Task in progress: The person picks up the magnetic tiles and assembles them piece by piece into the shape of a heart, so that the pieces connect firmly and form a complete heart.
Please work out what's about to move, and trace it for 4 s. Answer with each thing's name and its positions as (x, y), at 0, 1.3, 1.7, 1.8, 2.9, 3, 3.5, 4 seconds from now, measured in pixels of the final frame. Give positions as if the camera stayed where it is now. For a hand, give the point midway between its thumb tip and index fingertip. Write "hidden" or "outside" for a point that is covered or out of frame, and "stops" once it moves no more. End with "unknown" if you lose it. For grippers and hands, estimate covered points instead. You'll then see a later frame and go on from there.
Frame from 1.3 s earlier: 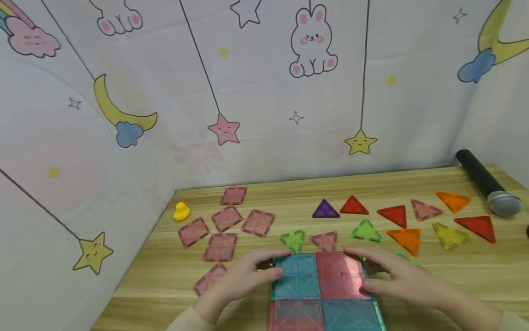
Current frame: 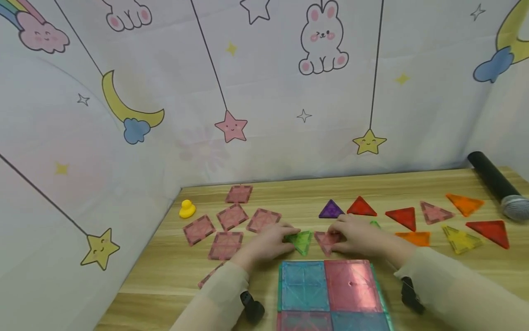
green triangle tile: (302, 242) (311, 240) (310, 241) (310, 240) (292, 236) (290, 240) (287, 246) (293, 245)
pink triangle tile: (326, 242) (325, 233) (324, 233) (324, 231) (303, 225) (298, 228) stops
green triangle tile: (375, 224) (341, 240) (340, 241) (339, 240) (317, 227) (313, 227) stops
green triangle tile: (421, 275) (421, 275) (421, 275) (421, 275) (421, 275) (419, 275) (402, 251) (404, 252)
left hand: (294, 236) (305, 233) (306, 235) (306, 233) (289, 228) (286, 229) (288, 233) (292, 234)
right hand: (323, 241) (335, 235) (332, 230) (333, 226) (376, 247) (391, 266) (384, 249) (429, 247)

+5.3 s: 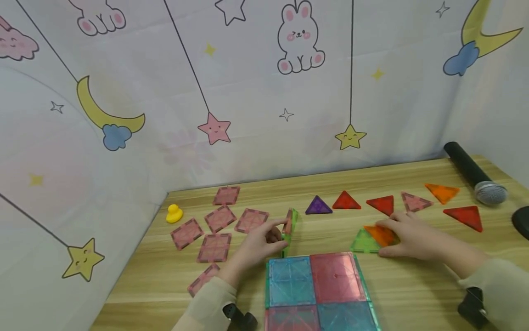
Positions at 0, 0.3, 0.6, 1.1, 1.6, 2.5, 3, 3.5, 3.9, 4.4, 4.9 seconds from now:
green triangle tile: (365, 243) (359, 240) (351, 234) (352, 215) stops
orange triangle tile: (381, 234) (376, 233) (368, 230) (360, 219) stops
yellow triangle tile: hidden hidden (392, 246) (374, 245) (368, 246) stops
purple triangle tile: (318, 206) (318, 206) (318, 206) (318, 206) (318, 206) (318, 206) (318, 206) (326, 202) (333, 198) (356, 193) (358, 186)
red triangle tile: (346, 202) (346, 202) (346, 202) (346, 202) (346, 202) (344, 199) (359, 191) (362, 190) (365, 189) (368, 188) (368, 186)
right hand: (368, 237) (364, 235) (361, 220) (349, 212) (347, 211) (352, 194) (338, 182) unknown

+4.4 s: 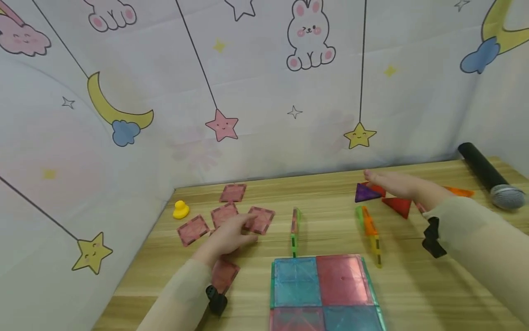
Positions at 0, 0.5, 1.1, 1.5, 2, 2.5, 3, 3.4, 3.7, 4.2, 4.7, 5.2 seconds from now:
red triangle tile: (377, 188) (377, 186) (384, 183) (385, 181) (389, 181) (393, 181) stops
pink square tile: (260, 220) (259, 220) (260, 221) (261, 219) (260, 208) (258, 186) (314, 198) (321, 204) (317, 209) (315, 212) (316, 208) (318, 207)
left hand: (253, 223) (260, 226) (260, 229) (261, 226) (257, 210) (247, 185) (293, 188) (293, 206) (298, 205) (299, 206) stops
right hand: (357, 177) (375, 186) (365, 193) (369, 187) (368, 170) (353, 167) (313, 190) (321, 199) (318, 206) (317, 208) (319, 208) (330, 200)

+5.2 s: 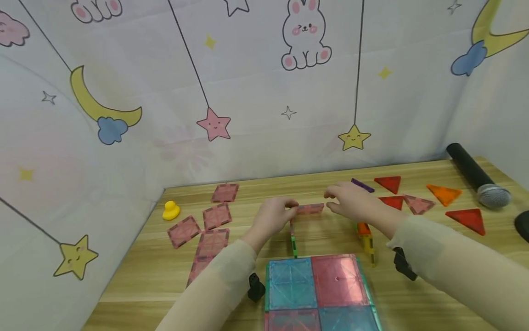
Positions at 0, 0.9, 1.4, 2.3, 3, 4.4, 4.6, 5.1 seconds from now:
orange triangle tile: (363, 228) (340, 225) (333, 223) (332, 222) (332, 222) (332, 222) (332, 222) (331, 215)
yellow triangle tile: (369, 246) (345, 242) (337, 241) stops
pink square tile: (212, 243) (212, 243) (212, 243) (236, 244) (241, 251) (313, 207) (313, 212) (312, 211)
pink square tile: (198, 269) (198, 269) (207, 273) (215, 278) (210, 272) (254, 254) stops
left hand: (294, 207) (295, 204) (279, 200) (236, 241) (223, 248) (297, 204) (299, 210) (295, 211)
right hand: (322, 203) (321, 209) (314, 203) (341, 206) (341, 214) (317, 194) (317, 201) (316, 205)

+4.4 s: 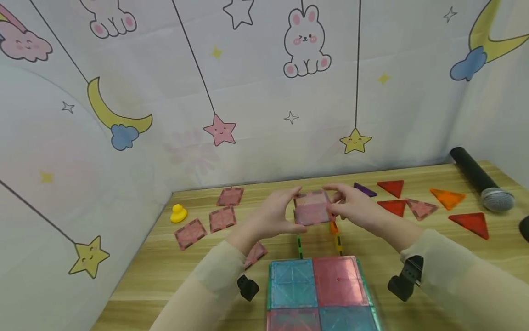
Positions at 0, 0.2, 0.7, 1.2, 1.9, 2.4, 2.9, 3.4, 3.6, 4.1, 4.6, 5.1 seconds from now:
green triangle tile: (299, 245) (299, 245) (298, 244) (296, 234) (296, 234) (296, 234) (295, 232) (295, 233) (295, 233) hidden hidden hidden
orange triangle tile: (334, 226) (334, 226) (330, 216) (328, 210) (328, 210) (327, 207) (327, 204) (327, 204) (327, 204) (318, 221) (314, 237) (313, 235)
yellow triangle tile: (338, 243) (338, 243) (334, 242) (331, 232) (331, 232) (331, 232) (330, 231) (331, 230) (331, 230) (310, 239) (301, 248) (300, 245)
pink square tile: (255, 254) (255, 254) (255, 254) (247, 252) (304, 211) (314, 230) (314, 231) (314, 232) (314, 232) (293, 239) (285, 230) (286, 228)
left hand: (299, 206) (301, 212) (297, 213) (259, 229) (287, 207) (296, 217) (288, 223) unknown
right hand: (318, 196) (319, 204) (318, 208) (327, 201) (308, 195) (314, 218) (323, 222) (337, 241) (328, 211) (318, 211) (321, 213) (315, 210)

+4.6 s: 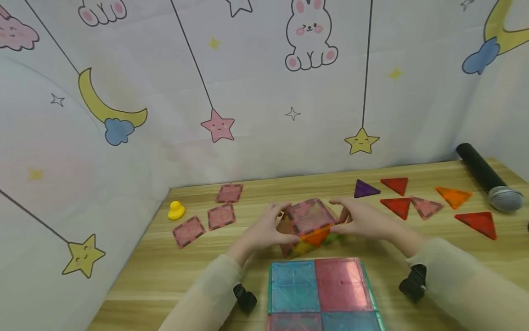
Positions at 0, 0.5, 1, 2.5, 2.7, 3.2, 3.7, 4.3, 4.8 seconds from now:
pink triangle tile: hidden hidden hidden (322, 205) (321, 203) (318, 200) (315, 201) stops
green triangle tile: hidden hidden hidden (312, 193) (310, 193) (304, 193) (301, 194) (298, 195) (296, 197)
yellow triangle tile: (303, 248) (302, 245) hidden hidden hidden hidden hidden (306, 234) (307, 235)
pink square tile: (287, 230) (287, 227) (287, 222) (320, 240) (321, 239) (325, 239) (323, 239) (322, 239) (323, 235)
left hand: (291, 218) (291, 218) (291, 214) (293, 207) (289, 201) (282, 193) (289, 199) (279, 190) (282, 190)
right hand: (323, 213) (317, 209) (318, 203) (328, 198) (324, 203) (314, 201) (310, 202) (309, 204) (308, 213)

